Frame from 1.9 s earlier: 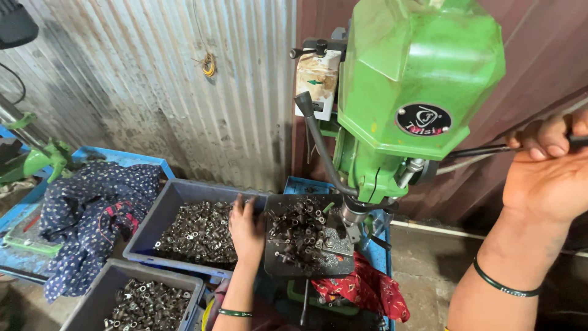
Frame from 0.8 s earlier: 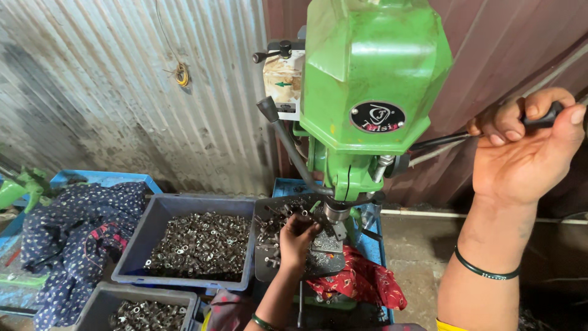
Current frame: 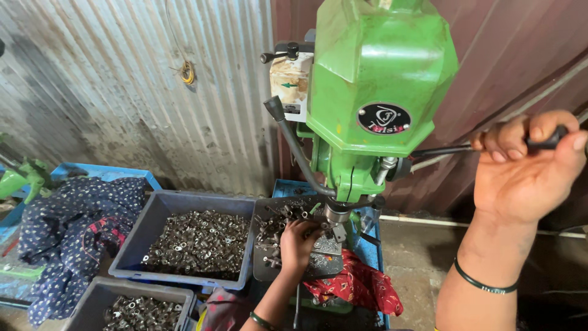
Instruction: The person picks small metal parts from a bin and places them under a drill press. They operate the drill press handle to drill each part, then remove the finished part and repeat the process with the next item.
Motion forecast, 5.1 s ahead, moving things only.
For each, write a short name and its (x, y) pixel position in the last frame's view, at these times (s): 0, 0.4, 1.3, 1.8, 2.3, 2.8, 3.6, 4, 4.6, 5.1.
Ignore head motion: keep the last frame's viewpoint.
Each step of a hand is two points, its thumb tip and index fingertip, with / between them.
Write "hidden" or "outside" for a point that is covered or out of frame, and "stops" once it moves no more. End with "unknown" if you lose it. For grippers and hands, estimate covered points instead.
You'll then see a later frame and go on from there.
black drill press feed handle: (467, 148) (447, 204) (460, 126) (462, 138) (444, 199) (467, 136) (463, 133) (461, 135) (463, 156) (450, 203)
small metal part: hidden hidden (313, 224) (326, 226) (322, 224) (320, 225) hidden hidden hidden hidden
small metal part: hidden hidden hidden hidden hidden hidden hidden (308, 228) (325, 229) (314, 223)
left hand: (321, 233)/(317, 225) (312, 225)/(300, 207) (310, 227)/(311, 226) (321, 233)/(321, 223) (316, 231)/(317, 221) (314, 228)/(315, 221) (289, 244)/(292, 232) (315, 238)/(310, 226) (331, 236)/(317, 223) (312, 224)/(308, 223)
right hand: (565, 166)/(532, 174) (529, 261)/(503, 258) (567, 80)/(522, 120) (587, 109)/(528, 141) (526, 256)/(499, 253) (571, 117)/(534, 149) (557, 100)/(528, 137) (576, 101)/(526, 142) (585, 151)/(526, 181) (539, 262)/(504, 254)

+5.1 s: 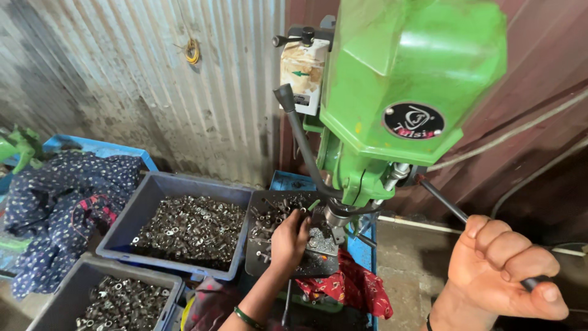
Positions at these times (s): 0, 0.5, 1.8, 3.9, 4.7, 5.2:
black drill press feed handle: (458, 213) (482, 169) (480, 156) (507, 137) (498, 129) (492, 133)
left hand: (310, 220)/(305, 219) (318, 220)/(315, 223) (321, 231)/(317, 225) (268, 296)/(273, 279) (301, 313)/(312, 301) (322, 324)/(334, 317)
right hand: (547, 284)/(509, 271) outside/(559, 196) outside/(550, 181) (551, 100)/(537, 123) outside/(564, 138) outside/(580, 151)

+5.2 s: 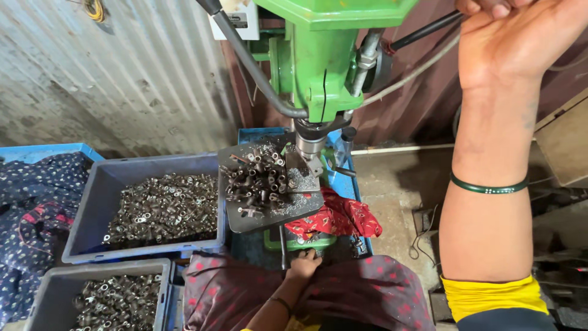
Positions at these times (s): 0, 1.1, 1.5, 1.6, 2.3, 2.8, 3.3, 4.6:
black drill press feed handle: (446, 20) (442, 24) (441, 25) (440, 26) (439, 27) (437, 27) (441, 25) (417, 33)
red patterned cloth: (335, 218) (335, 218) (335, 218) (334, 222) (349, 205) (346, 215) (346, 215) (334, 187)
handful of small metal parts: hidden hidden (309, 237) (317, 251) (334, 220) (326, 240) (311, 245) hidden
left hand: (320, 258)/(329, 250) (312, 241)/(329, 221) (324, 236)/(322, 216) (325, 235)/(322, 216) (333, 195)/(331, 189) (320, 221)/(330, 209) (314, 239)/(312, 218) (340, 206)/(325, 174)
right hand: outside/(531, 15) outside/(530, 14) outside/(528, 18) outside/(528, 19) outside/(529, 7) outside/(516, 22) outside/(516, 21) outside/(494, 17)

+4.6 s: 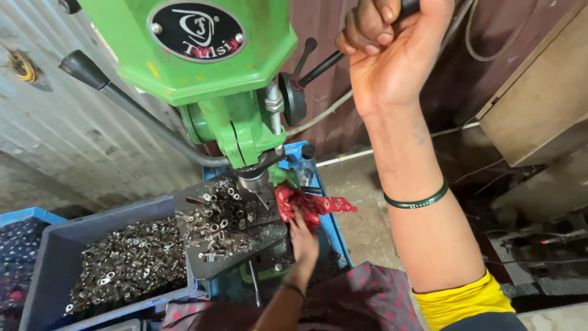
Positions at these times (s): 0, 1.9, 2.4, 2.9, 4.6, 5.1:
black drill press feed handle: (331, 61) hidden hidden (343, 53) hidden hidden
red patterned cloth: (305, 204) (312, 224) stops
left hand: (313, 223)/(292, 194) (307, 318)/(305, 318) (306, 276)/(304, 269) (319, 280)/(320, 268) outside/(224, 322) outside

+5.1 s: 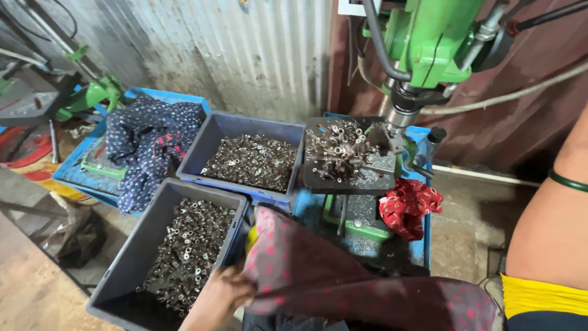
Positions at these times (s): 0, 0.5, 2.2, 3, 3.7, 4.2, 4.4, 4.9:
black drill press feed handle: hidden (580, 18) hidden outside outside outside outside outside
small metal part: hidden hidden hidden hidden (371, 155) (384, 155) stops
left hand: (242, 302)/(246, 299) (280, 256)/(277, 241) (382, 158)/(372, 154) (366, 146)/(359, 147) (370, 151)/(370, 160) (379, 160)/(376, 154) stops

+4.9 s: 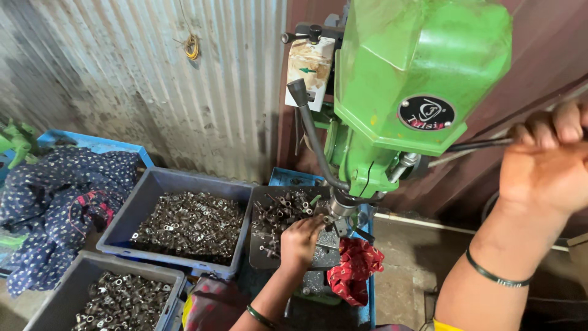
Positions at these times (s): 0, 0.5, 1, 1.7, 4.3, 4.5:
black drill press feed handle: (498, 142) (469, 211) (485, 196) (496, 128) (492, 127) (480, 104)
left hand: (322, 227)/(322, 217) (320, 223)/(322, 215) (322, 225)/(323, 217) (310, 227)/(306, 217) (265, 257)/(262, 234) (283, 257)/(284, 238)
right hand: (587, 142)/(554, 163) (559, 274)/(524, 276) (585, 230)/(552, 234) (575, 103)/(562, 126) (545, 102)/(530, 109) (565, 66)/(533, 67)

